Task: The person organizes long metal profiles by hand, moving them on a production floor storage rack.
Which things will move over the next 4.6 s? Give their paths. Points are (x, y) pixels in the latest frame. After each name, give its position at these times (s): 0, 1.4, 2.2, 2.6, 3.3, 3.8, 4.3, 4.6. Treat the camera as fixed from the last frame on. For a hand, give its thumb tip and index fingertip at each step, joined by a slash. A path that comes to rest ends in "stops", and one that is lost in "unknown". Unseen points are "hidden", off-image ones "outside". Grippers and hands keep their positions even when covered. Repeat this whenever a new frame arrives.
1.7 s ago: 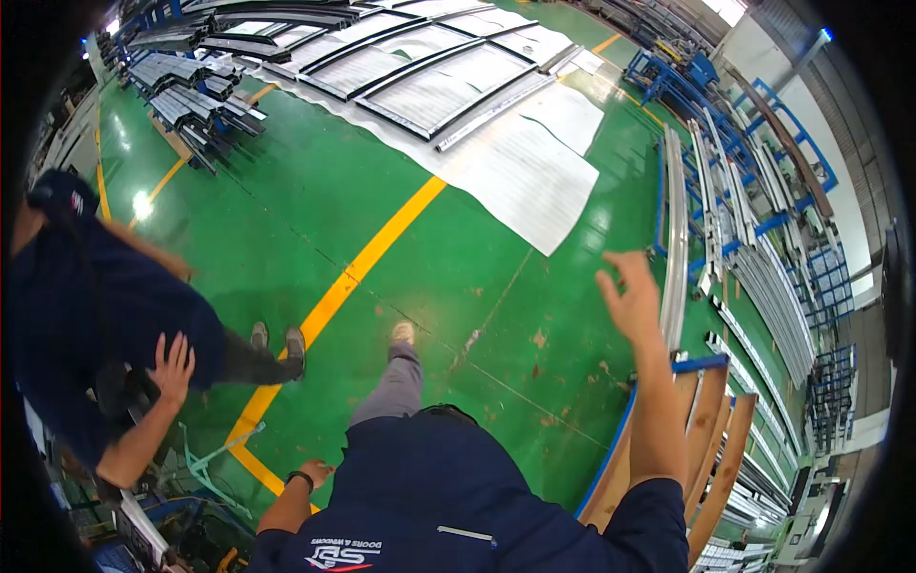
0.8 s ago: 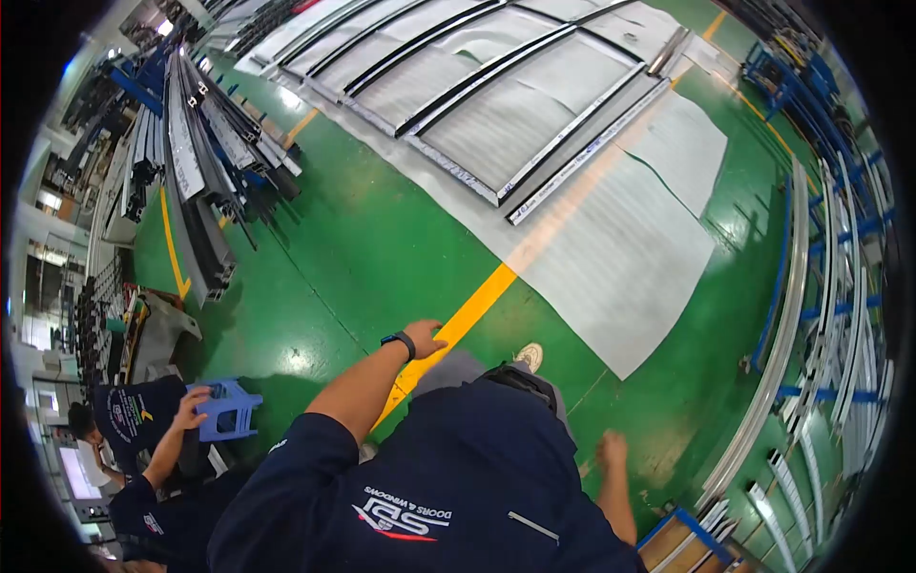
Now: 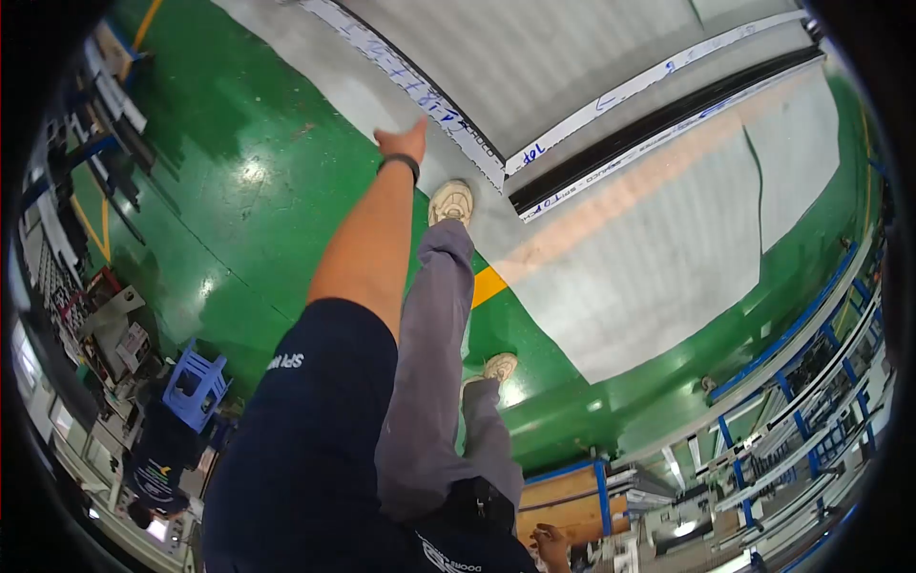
black metal profile with white film: (415, 89) outside outside hidden hidden hidden hidden hidden
left hand: (426, 118)/(373, 132) outside/(188, 4) outside/(249, 10) unknown
right hand: (533, 532)/(534, 523) (632, 400)/(630, 399) (731, 285)/(724, 288) unknown

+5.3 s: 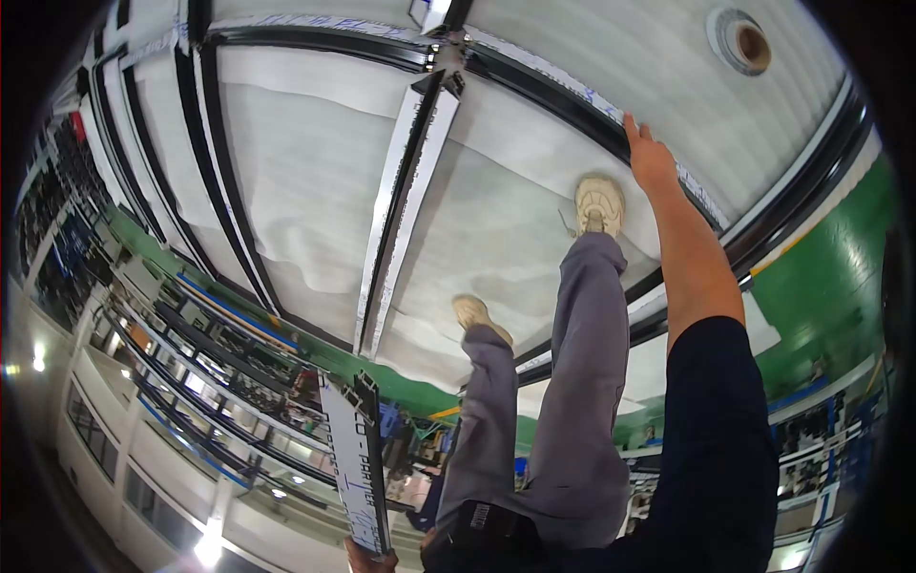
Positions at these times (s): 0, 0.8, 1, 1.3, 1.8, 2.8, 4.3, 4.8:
black metal profile with white film: (358, 466) (342, 429) (279, 375) (117, 415) (137, 486) (204, 489) (148, 463) (116, 155)
black metal profile with white film: (601, 122) (605, 215) (536, 364) hidden outside (180, 535) (130, 457) (97, 143)
left hand: (394, 555)/(360, 533) (377, 502)/(350, 490) (337, 465)/(308, 451) (202, 451)/(183, 436) (180, 514)/(153, 484) (251, 531)/(201, 511) (155, 471)/(133, 433) (110, 161)/(117, 119)
right hand: (640, 142)/(630, 112) (699, 258)/(694, 234) (678, 402)/(677, 371) outside outside (186, 546)/(166, 510) (166, 475)/(144, 451) (118, 161)/(103, 129)

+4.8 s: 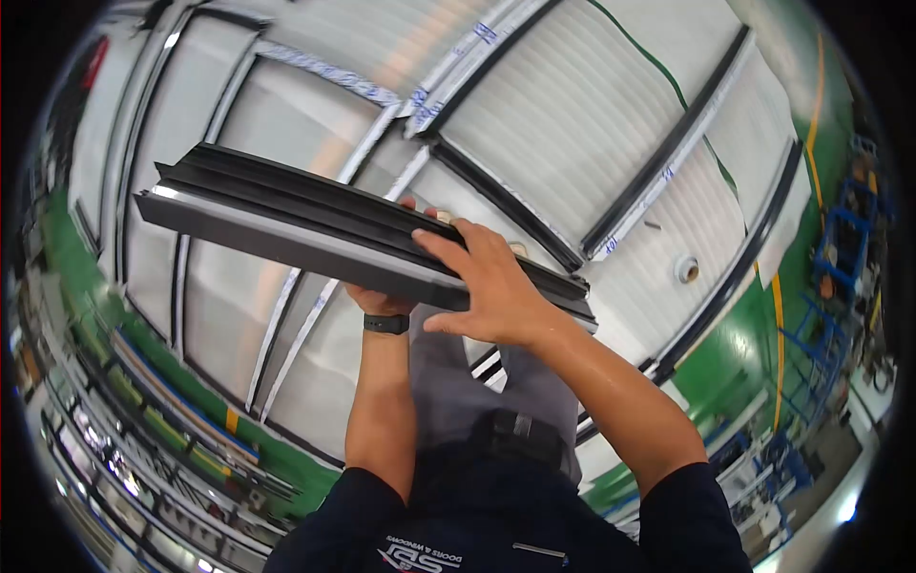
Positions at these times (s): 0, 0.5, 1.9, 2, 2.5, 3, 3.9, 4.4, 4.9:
black metal profile with white film: (358, 261) (386, 197) (272, 290) (212, 290) (38, 391) (49, 374) (165, 143) (141, 180) (106, 185)
black metal profile with white film: (365, 218) (405, 181) hidden hidden hidden hidden hidden hidden hidden
black metal profile with white film: (504, 201) (470, 177) (217, 273) (178, 296) hidden (30, 331) (167, 133) (143, 152) (100, 152)
black metal profile with white film: (326, 72) (326, 72) (326, 72) (326, 72) (326, 72) (326, 72) (332, 7) outside (157, 115)
left hand: (338, 260)/(379, 199) (397, 196)/(429, 195) (245, 314)/(307, 254) (210, 320)/(261, 256) unknown
right hand: (440, 306)/(432, 227) (507, 202)/(510, 195) (296, 390)/(314, 362) (254, 414)/(271, 387) unknown

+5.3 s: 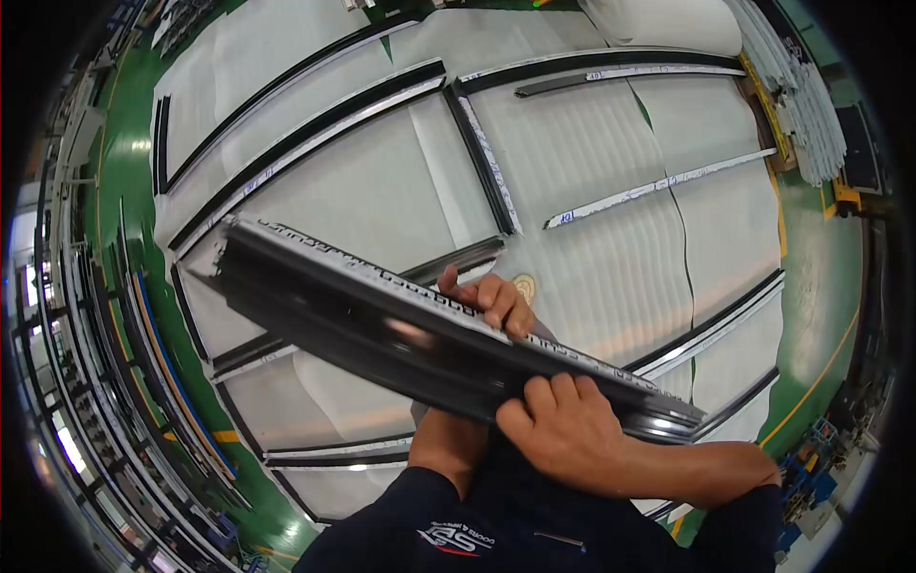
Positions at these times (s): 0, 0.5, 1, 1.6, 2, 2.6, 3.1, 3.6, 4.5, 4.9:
black metal profile with white film: (429, 298) (369, 215) (362, 179) (366, 159) (326, 166) hidden hidden hidden hidden hidden
black metal profile with white film: (437, 351) (351, 302) (344, 217) (347, 196) (306, 229) hidden hidden hidden hidden hidden
black metal profile with white film: (482, 160) (482, 160) (482, 160) (535, 128) (461, 44) hidden hidden (226, 571) outside (198, 528)
left hand: (450, 271)/(479, 309) (403, 202)/(427, 250) (387, 176)/(406, 199) (396, 162)/(418, 183) (353, 166)/(374, 199) (147, 44)/(136, 32) unknown
right hand: (530, 420)/(533, 413) (461, 367)/(464, 348) (530, 168)/(541, 163) (563, 168)/(567, 168) (611, 156)/(610, 135) unknown

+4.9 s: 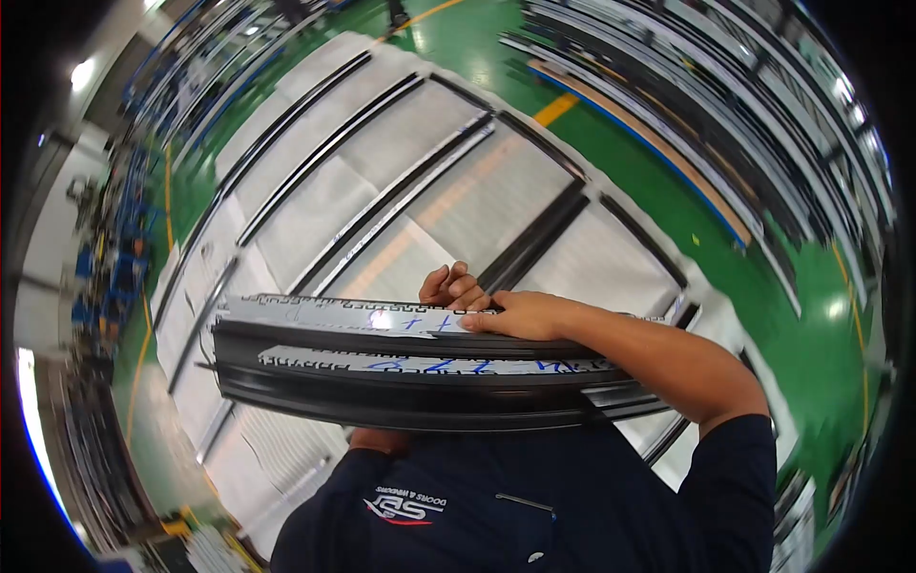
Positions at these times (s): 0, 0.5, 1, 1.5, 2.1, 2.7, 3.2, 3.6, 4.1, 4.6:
black metal profile with white film: (429, 380) (474, 270) (436, 240) (413, 194) (384, 164) (342, 131) (321, 116) (315, 87) (301, 61) (306, 41)
left hand: (448, 261)/(465, 259) (491, 217)/(504, 214) (446, 176)/(461, 170) (389, 149)/(401, 137) (372, 127)/(379, 114) (314, 113)/(319, 99) (293, 110)/(297, 95) (296, 74)/(301, 62) (302, 41)/(307, 33) (309, 20)/(315, 14)
right hand: (470, 314)/(499, 302) (513, 242)/(524, 239) (469, 195)/(484, 198) (417, 155)/(429, 157) (393, 128)/(408, 133) (333, 103)/(349, 106) (310, 88)/(323, 98) (310, 64)/(323, 71) (310, 40)/(326, 47) (316, 20)/(330, 27)

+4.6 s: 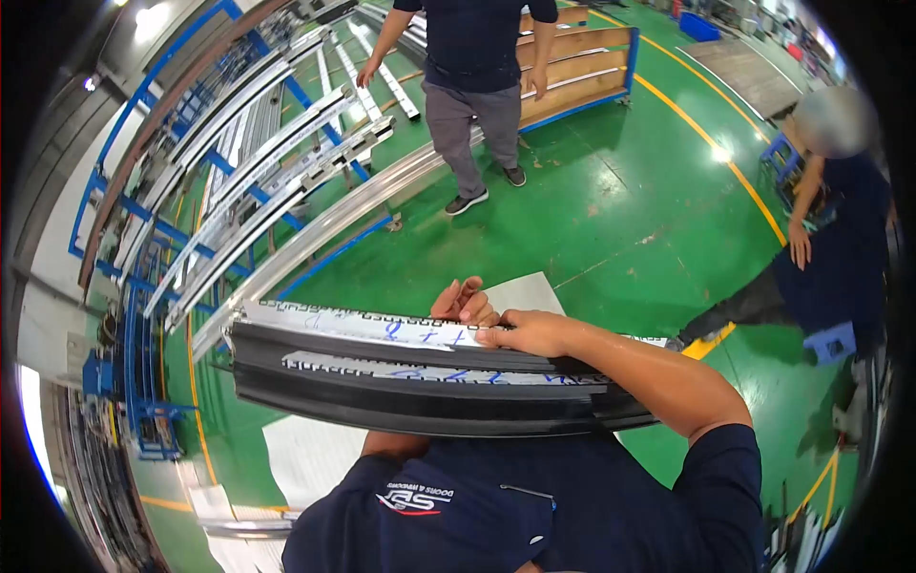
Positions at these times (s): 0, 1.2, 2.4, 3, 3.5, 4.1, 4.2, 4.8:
black metal profile with white film: (429, 382) (670, 166) (666, 73) (670, 68) (648, 35) (646, 35) (639, 29) (617, 6)
left hand: (458, 276)/(481, 275) (677, 118)/(697, 120) (689, 63)/(700, 64) (674, 50)/(683, 48) (656, 26)/(664, 25) (630, 18)/(635, 15) (630, 12)/(633, 10) outside
right hand: (480, 331)/(507, 325) (706, 145)/(696, 165) (704, 75)/(699, 88) (691, 60)/(687, 72) (670, 34)/(669, 48) (650, 20)/(646, 30) (646, 15)/(643, 24) outside/(622, 1)

